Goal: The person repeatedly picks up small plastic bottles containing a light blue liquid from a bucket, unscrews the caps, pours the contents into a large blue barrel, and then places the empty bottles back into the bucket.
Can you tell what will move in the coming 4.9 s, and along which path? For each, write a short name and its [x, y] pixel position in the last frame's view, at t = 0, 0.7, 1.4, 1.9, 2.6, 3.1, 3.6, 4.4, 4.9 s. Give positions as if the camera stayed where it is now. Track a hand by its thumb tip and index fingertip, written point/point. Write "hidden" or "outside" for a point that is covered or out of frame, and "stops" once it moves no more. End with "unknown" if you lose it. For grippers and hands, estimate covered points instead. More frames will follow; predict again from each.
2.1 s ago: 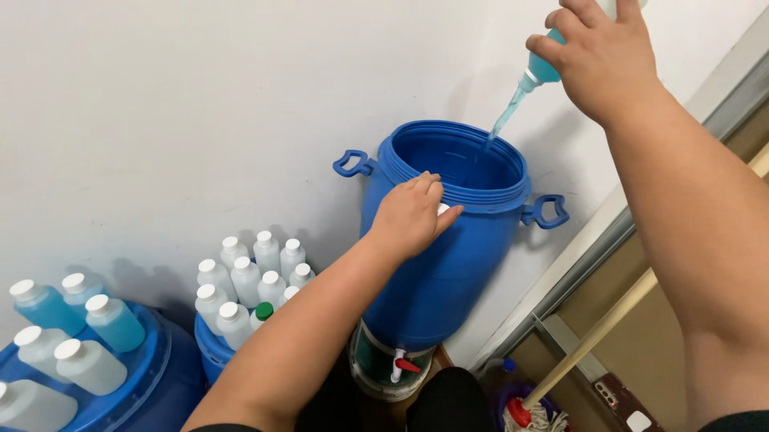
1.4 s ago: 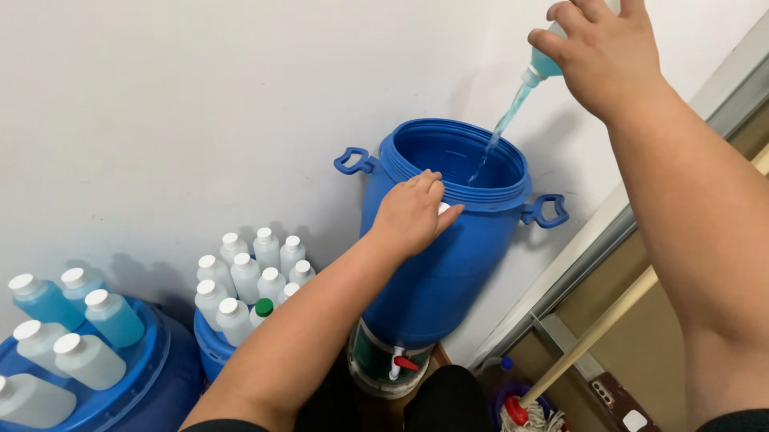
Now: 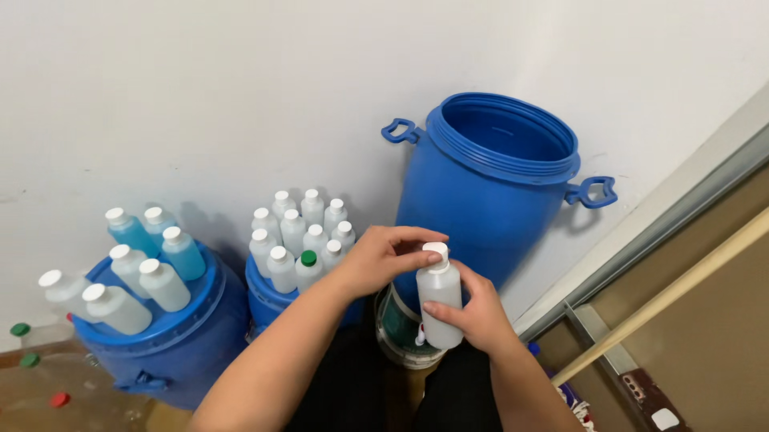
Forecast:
small plastic bottle: [440, 302] [404, 366] [398, 369] [395, 384] [390, 373] [389, 394] [388, 390] [396, 362] [238, 314]
white bottle cap: [435, 252] [402, 296] [399, 296] [401, 301] [397, 303] [398, 310] [399, 312] [412, 323] [254, 274]
left hand: [436, 257]/[439, 237] [393, 323]/[413, 297] [388, 315]/[407, 297] [386, 321]/[409, 298] [393, 319]/[410, 309] [388, 322]/[422, 305] [388, 330]/[414, 290] [319, 333]/[327, 292] [238, 296]/[232, 273]
right hand: [423, 310]/[433, 267] [407, 362]/[387, 325] [396, 364]/[383, 330] [407, 375]/[375, 346] [384, 369]/[385, 324] [399, 387]/[370, 352] [393, 388]/[375, 348] [418, 340]/[371, 350] [342, 349]/[332, 302]

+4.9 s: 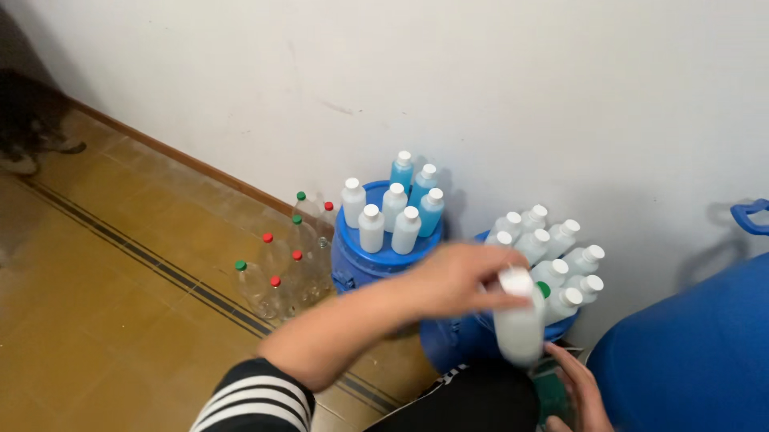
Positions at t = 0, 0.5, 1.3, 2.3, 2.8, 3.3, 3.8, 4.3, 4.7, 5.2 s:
small plastic bottle: [519, 324] [380, 175] [378, 189] stops
small plastic bottle: [401, 173] [401, 173] [401, 173] outside outside outside outside outside outside outside
white bottle cap: [515, 281] hidden hidden [382, 171] stops
white bottle cap: [404, 156] [404, 156] [404, 156] [652, 390] outside outside outside outside stops
left hand: [526, 307]/[524, 279] [383, 155]/[372, 151] [389, 150]/[384, 143] [652, 411]/[653, 382] outside outside outside outside outside outside
right hand: [549, 409]/[553, 349] outside/[603, 413] outside/[602, 425] outside/[661, 421] outside outside outside outside outside outside

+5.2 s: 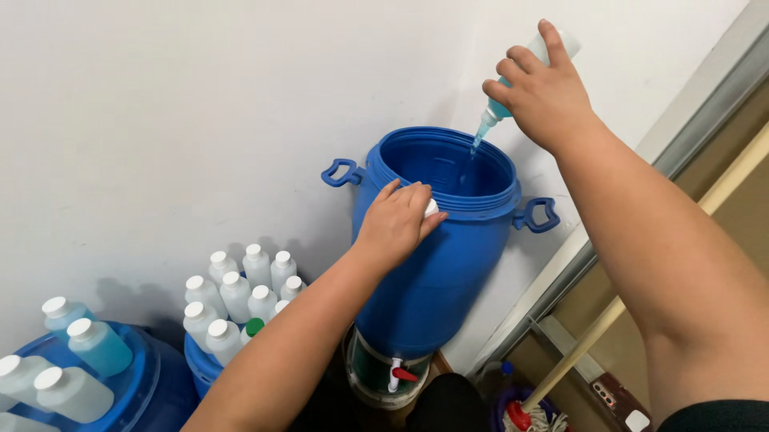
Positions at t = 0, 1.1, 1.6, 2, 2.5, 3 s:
small plastic bottle: [529, 74] [526, 78] [517, 119] [447, 301] [390, 414] outside
white bottle cap: [430, 208] [430, 208] [429, 205] [407, 249] [376, 346] outside
left hand: [444, 214]/[426, 203] [444, 215]/[429, 195] [445, 211]/[424, 203] [423, 264]/[414, 237] [386, 368]/[388, 328] outside
right hand: [523, 84]/[500, 87] [521, 87]/[498, 89] [508, 121]/[494, 105] [417, 308]/[429, 257] [374, 404]/[373, 362] outside

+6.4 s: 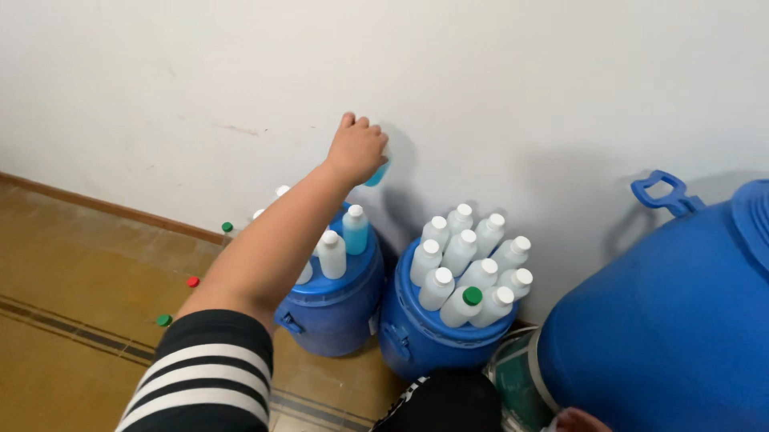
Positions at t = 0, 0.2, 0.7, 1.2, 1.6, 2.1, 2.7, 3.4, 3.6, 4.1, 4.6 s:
small plastic bottle: [375, 168] [463, 218] outside outside outside outside outside outside outside outside outside
white bottle cap: hidden [464, 188] outside outside outside outside outside outside outside outside outside
left hand: [386, 157]/[376, 146] [469, 210]/[469, 187] outside outside outside outside outside outside outside outside outside
right hand: [581, 412]/[566, 399] [552, 405]/[566, 369] outside outside outside outside outside outside outside outside outside

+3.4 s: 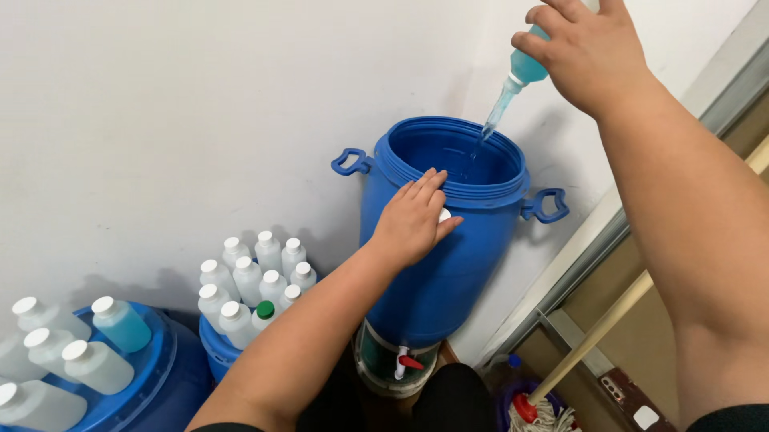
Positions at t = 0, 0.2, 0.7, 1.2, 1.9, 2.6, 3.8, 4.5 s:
small plastic bottle: [552, 42] [554, 41] [553, 42] [486, 185] [380, 391] outside [64, 310] hidden
small plastic bottle: [123, 326] [123, 326] [123, 326] [123, 326] [123, 326] [123, 326] [123, 326] [114, 313]
white bottle cap: [445, 216] [445, 215] [444, 216] [404, 195] [360, 339] hidden hidden hidden
left hand: [461, 220]/[440, 204] [461, 220]/[439, 205] [460, 220]/[439, 203] [426, 206]/[411, 191] [363, 347]/[392, 321] [314, 421]/outside [65, 305]/[70, 299] [113, 289]/[97, 285]
right hand: [561, 45]/[525, 38] [562, 43]/[526, 38] [561, 45]/[528, 42] [466, 203]/[490, 163] [390, 385]/[364, 352] [366, 420]/[356, 375] [385, 396]/[375, 377] [374, 406]/[366, 385]

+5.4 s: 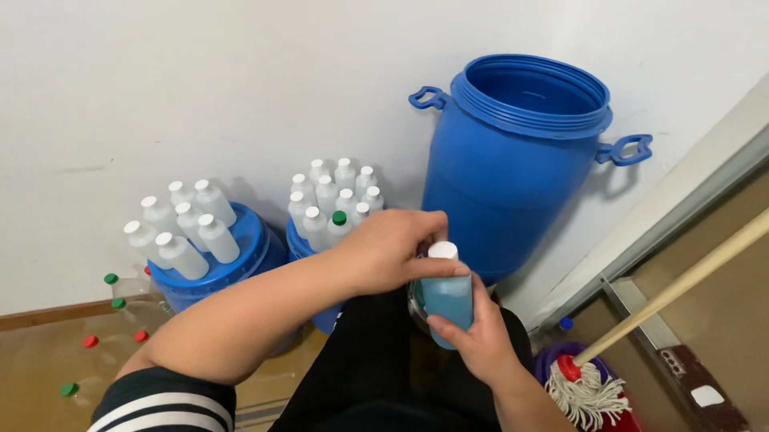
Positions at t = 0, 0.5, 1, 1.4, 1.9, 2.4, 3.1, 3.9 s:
small plastic bottle: [448, 302] [489, 304] [569, 244] [669, 80] outside outside outside outside
white bottle cap: [443, 252] [497, 248] [494, 156] [496, 131] [492, 130] stops
left hand: [466, 271]/[433, 253] [494, 264]/[524, 227] [520, 161]/[499, 152] [517, 136]/[495, 121] [510, 129]/[495, 112] stops
right hand: [436, 321]/[450, 270] [479, 312]/[479, 269] [553, 246]/[573, 218] [639, 112]/[678, 64] outside outside outside outside

